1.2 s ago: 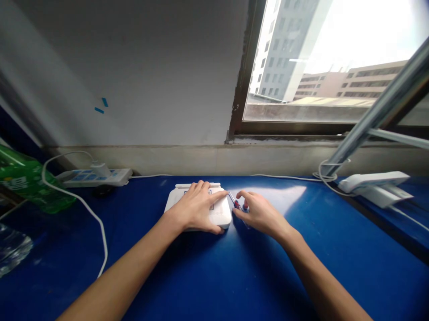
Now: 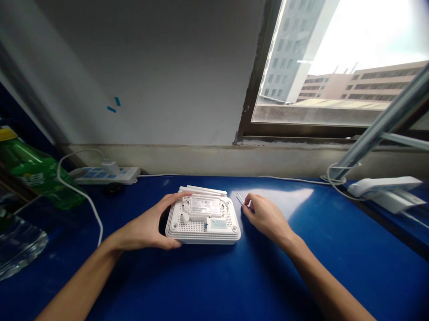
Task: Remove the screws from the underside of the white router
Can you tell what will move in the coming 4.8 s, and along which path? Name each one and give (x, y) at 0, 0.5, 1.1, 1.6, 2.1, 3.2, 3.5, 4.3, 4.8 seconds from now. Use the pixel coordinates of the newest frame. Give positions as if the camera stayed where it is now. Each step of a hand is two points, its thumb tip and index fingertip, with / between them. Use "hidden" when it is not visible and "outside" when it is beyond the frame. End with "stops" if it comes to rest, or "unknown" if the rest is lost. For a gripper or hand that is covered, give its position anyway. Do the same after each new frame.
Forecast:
small screwdriver with clear purple handle: (243, 203) (246, 193) (238, 190) (234, 191) (219, 181) hidden hidden hidden hidden
left hand: (179, 243)/(190, 193) (185, 247)/(192, 199) (193, 249)/(195, 190) (193, 248)/(196, 193) (195, 246)/(199, 197) stops
right hand: (246, 206)/(247, 208) (242, 191)/(245, 195) (235, 193)/(237, 195) (242, 194)/(236, 198) (209, 179)/(219, 186) (229, 185)/(216, 182) (233, 189)/(215, 182) (218, 181)/(218, 186) (231, 182)/(223, 181)

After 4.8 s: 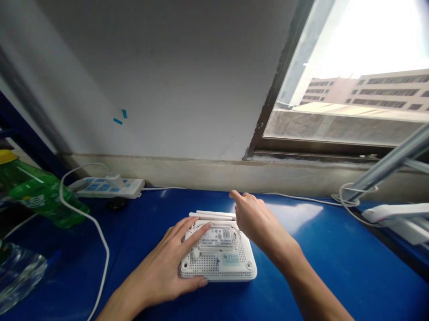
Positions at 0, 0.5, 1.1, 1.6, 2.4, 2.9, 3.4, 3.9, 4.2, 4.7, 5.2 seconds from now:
left hand: (200, 281)/(206, 226) (198, 284)/(203, 221) (219, 281)/(221, 220) (208, 248)/(221, 216) (207, 227)/(212, 203) (206, 227)/(212, 202) (207, 227)/(212, 202) (202, 235)/(212, 205) (193, 242)/(206, 217) (190, 246)/(206, 220) (193, 246)/(208, 219)
right hand: (243, 207)/(233, 204) (243, 211)/(223, 200) (240, 210)/(230, 199) (244, 220)/(222, 195) (230, 214)/(228, 213) (232, 221)/(224, 211) (237, 225)/(227, 210) (245, 219)/(224, 204) (230, 216)/(228, 210) (232, 221)/(235, 226) (232, 220)/(230, 220)

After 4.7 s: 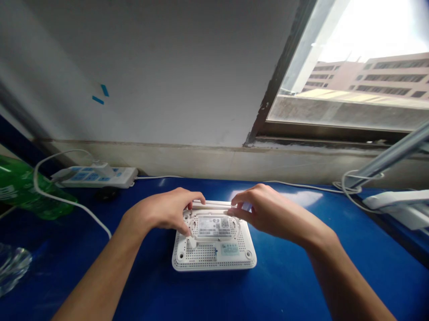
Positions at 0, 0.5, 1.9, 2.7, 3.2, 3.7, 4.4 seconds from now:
left hand: (187, 236)/(204, 210) (190, 236)/(206, 208) (189, 224)/(204, 201) (191, 219)/(205, 201) (190, 214)/(203, 201) (186, 212)/(201, 205) (188, 211)/(191, 214)
right hand: (231, 211)/(234, 216) (232, 210)/(229, 209) (245, 210)/(224, 197) (240, 203)/(225, 199) (242, 203)/(227, 201) unknown

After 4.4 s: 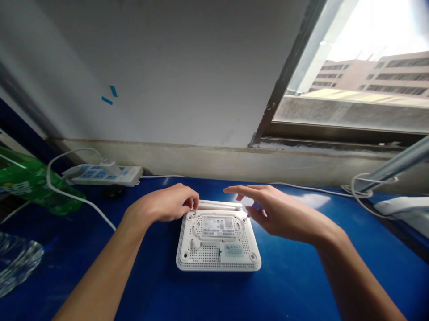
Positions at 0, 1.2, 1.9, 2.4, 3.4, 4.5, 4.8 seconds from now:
left hand: (192, 210)/(195, 214) (195, 208)/(198, 213) (206, 210)/(207, 213) (201, 211)/(206, 210) (203, 211)/(207, 211) (201, 211)/(207, 211) (200, 208)/(207, 210)
right hand: (249, 209)/(227, 194) (247, 210)/(226, 193) (247, 204)/(229, 196) (246, 207)/(226, 192) (238, 204)/(229, 196) (249, 211)/(229, 196) (247, 207)/(231, 198)

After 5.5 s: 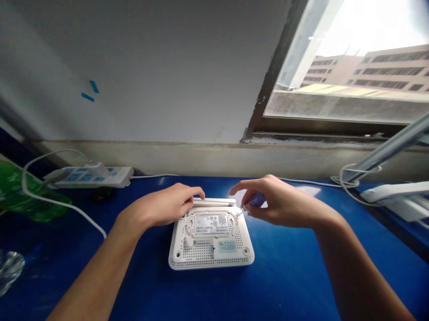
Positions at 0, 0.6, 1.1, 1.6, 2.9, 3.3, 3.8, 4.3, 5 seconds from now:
small screwdriver with clear purple handle: (254, 202) (246, 203) (255, 199) (247, 201) (242, 203) (243, 203) (242, 202) (244, 205) (241, 198)
left hand: (199, 204)/(204, 205) (207, 206)/(213, 207) (202, 204)/(210, 203) (198, 209)/(208, 206) (200, 216)/(210, 205) (199, 215)/(208, 206) (199, 214)/(208, 206) (196, 214)/(206, 208) (199, 212)/(206, 205)
right hand: (248, 210)/(230, 200) (243, 211)/(228, 205) (248, 206)/(231, 194) (231, 194)/(237, 199) (234, 195)/(228, 199) (235, 198)/(228, 199) (237, 199)/(221, 194) (240, 203)/(218, 189) (238, 203)/(241, 201)

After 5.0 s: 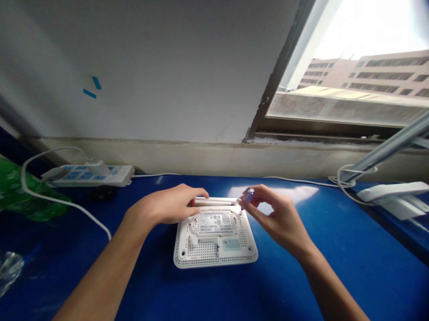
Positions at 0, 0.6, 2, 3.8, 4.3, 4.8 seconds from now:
small screwdriver with clear purple handle: (245, 197) (256, 198) (248, 205) (251, 204) (251, 201) (270, 201)
left hand: (204, 211)/(209, 204) (207, 212)/(212, 206) (230, 236)/(223, 219) unknown
right hand: (243, 201)/(246, 200) (252, 203)/(250, 197) (239, 204)/(247, 210) (244, 204)/(237, 191) (245, 209)/(244, 203) (257, 207)/(261, 198)

